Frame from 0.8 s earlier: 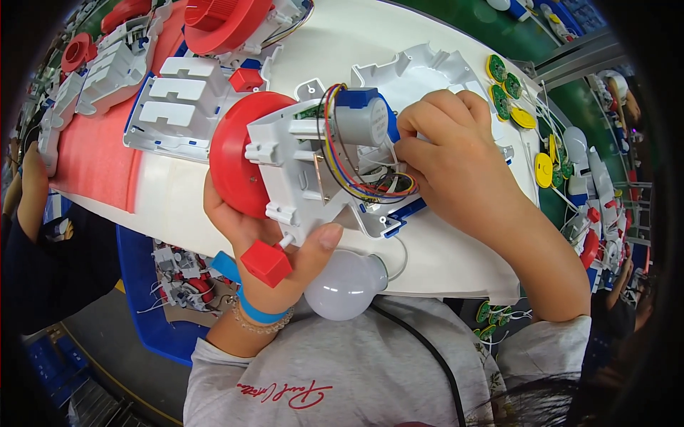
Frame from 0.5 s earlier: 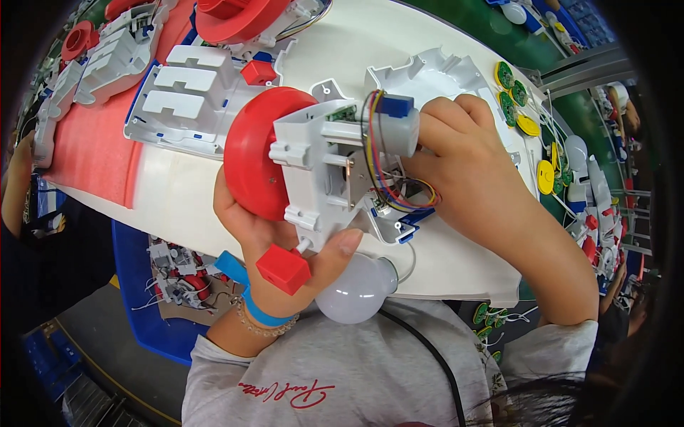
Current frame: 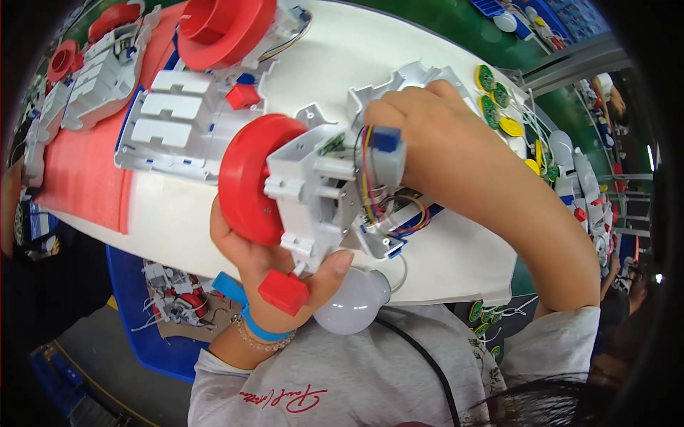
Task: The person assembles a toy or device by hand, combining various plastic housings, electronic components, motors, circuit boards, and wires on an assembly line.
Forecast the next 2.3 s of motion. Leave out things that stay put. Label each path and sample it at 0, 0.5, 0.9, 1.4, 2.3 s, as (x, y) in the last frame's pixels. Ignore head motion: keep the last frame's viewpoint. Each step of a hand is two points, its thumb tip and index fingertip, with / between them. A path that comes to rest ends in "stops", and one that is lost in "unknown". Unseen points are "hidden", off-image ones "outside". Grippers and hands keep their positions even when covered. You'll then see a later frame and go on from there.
round yellow-green circuit board with white wire: (539, 153) (539, 153) (533, 152) (577, 150) (510, 149)
left hand: (349, 256)/(229, 171) (335, 254)/(225, 176) (333, 248)/(225, 177) (337, 252)/(230, 172) (345, 246)/(243, 174)
right hand: (401, 158)/(387, 138) (438, 154)/(421, 111) (524, 91)/(519, 84) (606, 95)/(598, 65) (434, 178)/(420, 168)

